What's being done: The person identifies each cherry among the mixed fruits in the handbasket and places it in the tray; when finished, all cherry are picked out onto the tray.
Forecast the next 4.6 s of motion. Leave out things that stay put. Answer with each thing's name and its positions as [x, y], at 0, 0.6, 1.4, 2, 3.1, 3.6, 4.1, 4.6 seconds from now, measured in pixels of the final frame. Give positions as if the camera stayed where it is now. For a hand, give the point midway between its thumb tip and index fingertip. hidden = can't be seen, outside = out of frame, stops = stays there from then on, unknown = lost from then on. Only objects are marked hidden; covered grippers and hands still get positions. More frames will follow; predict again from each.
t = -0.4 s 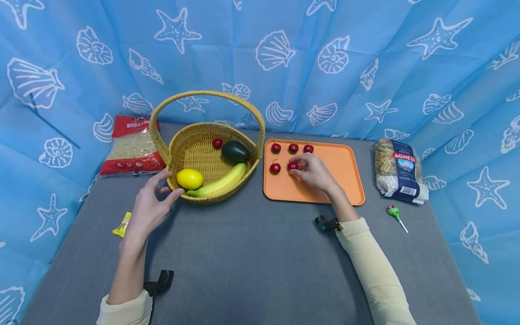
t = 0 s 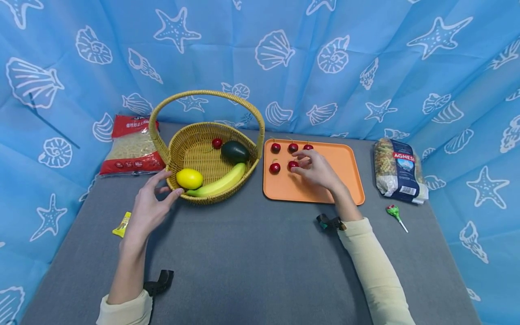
red cherry: [217, 144] [217, 144] [217, 144] hidden [198, 146] [206, 151] [284, 157] [310, 165]
right hand: [297, 163] [281, 153] [209, 137] [201, 136] [199, 148] [207, 155] [283, 159] [314, 165]

